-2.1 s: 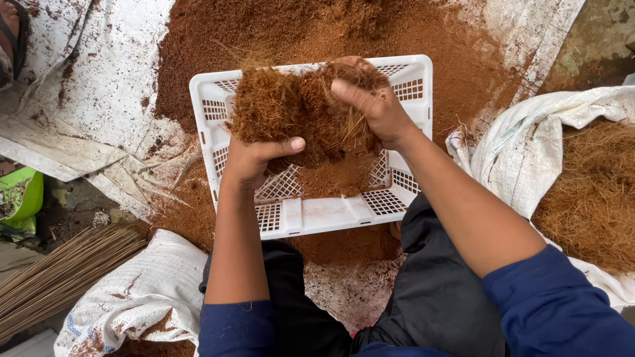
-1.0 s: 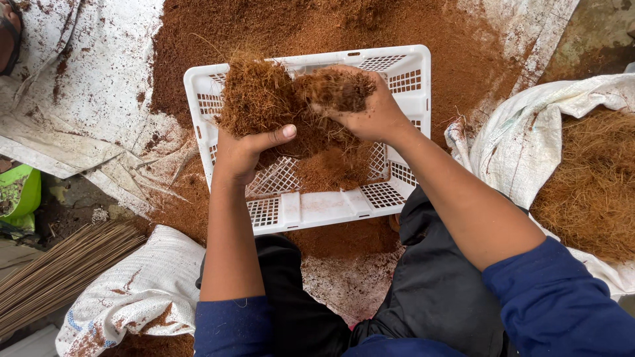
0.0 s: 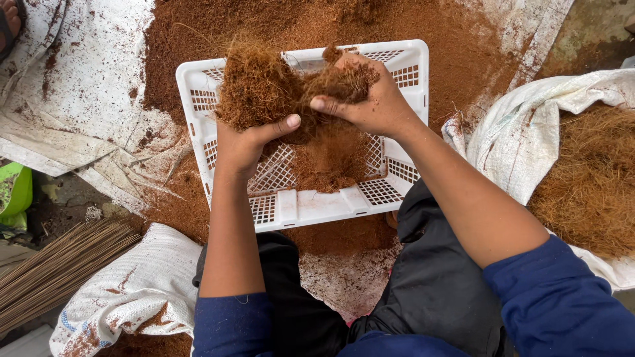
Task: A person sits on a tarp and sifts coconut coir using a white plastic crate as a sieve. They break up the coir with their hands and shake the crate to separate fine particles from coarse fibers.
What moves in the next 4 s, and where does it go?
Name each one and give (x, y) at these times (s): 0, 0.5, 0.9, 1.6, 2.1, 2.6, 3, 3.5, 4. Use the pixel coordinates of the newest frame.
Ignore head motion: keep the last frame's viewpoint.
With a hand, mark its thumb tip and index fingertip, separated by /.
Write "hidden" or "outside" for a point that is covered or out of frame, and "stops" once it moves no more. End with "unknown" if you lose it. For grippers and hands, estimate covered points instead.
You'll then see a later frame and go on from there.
clump of brown coconut coir: (288, 94) (287, 94) (280, 92) (287, 96) (312, 92) (318, 101) (310, 98) (304, 102) (303, 106)
left hand: (297, 125)/(267, 85) (295, 127)/(264, 85) (310, 117)/(250, 85) (334, 139)/(293, 85) (336, 126)/(301, 86) (265, 90)/(315, 90) (314, 101)/(302, 84) (291, 87)/(293, 84) (312, 97)/(276, 84)
right hand: (315, 106)/(334, 93) (340, 108)/(360, 76) (330, 107)/(334, 109) (311, 157)/(308, 67) (313, 122)/(317, 106) (306, 118)/(314, 96) (317, 94)/(320, 57) (306, 106)/(313, 121) (332, 135)/(328, 115)

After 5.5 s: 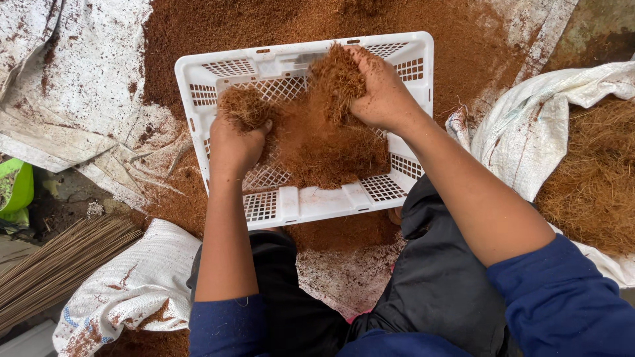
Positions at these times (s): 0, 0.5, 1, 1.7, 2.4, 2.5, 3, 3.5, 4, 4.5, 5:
clump of brown coconut coir: (317, 124) (322, 134) (320, 132) (303, 140) (316, 134) (318, 134) (318, 137) (313, 141) (313, 137) (329, 138) (325, 137)
left hand: (269, 129)/(246, 103) (245, 88)/(251, 118) (257, 121)/(244, 116) (237, 130)/(230, 116) (245, 129)/(211, 110) (245, 130)/(210, 111) (246, 148)/(217, 125) (246, 151)/(223, 133) (250, 149)/(230, 137) (254, 151)/(233, 139) (253, 137)/(233, 140)
right hand: (358, 106)/(335, 62) (332, 102)/(330, 95) (330, 95)/(338, 92) (318, 154)/(319, 136) (306, 153)/(306, 149) (294, 141)/(303, 139) (296, 184)/(290, 179) (288, 141)/(292, 137) (277, 151)/(271, 135) (326, 193)/(346, 190) (345, 170)/(358, 173)

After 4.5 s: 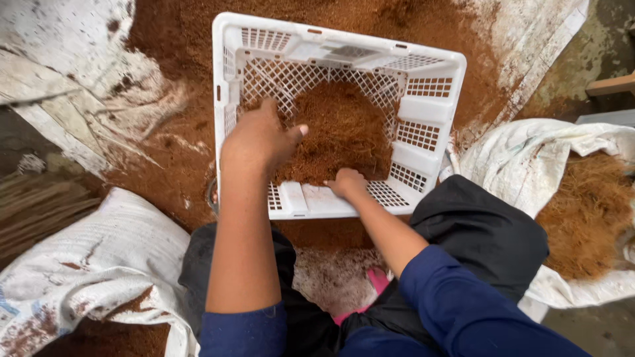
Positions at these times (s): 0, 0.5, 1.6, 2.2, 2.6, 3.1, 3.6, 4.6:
white plastic crate: (332, 121) (332, 121) (332, 121) (332, 121) (332, 121) (332, 121) (332, 121) (348, 106)
clump of brown coconut coir: (335, 134) (333, 132) (330, 134) (331, 130) (323, 130) (331, 128) (323, 137) (347, 131)
left hand: (301, 131)/(271, 114) (312, 117)/(274, 115) (312, 119)/(275, 114) (303, 122)/(267, 113) (308, 121)/(271, 112) (308, 124)/(276, 116) (309, 124)/(276, 116) (233, 125)/(223, 136)
right hand: (324, 189)/(341, 188) (348, 168)/(358, 174) (369, 167)/(375, 165) (316, 148)/(353, 138) (314, 128)/(336, 130) (299, 192)/(314, 157) (341, 116)/(338, 138) (455, 125)/(454, 124)

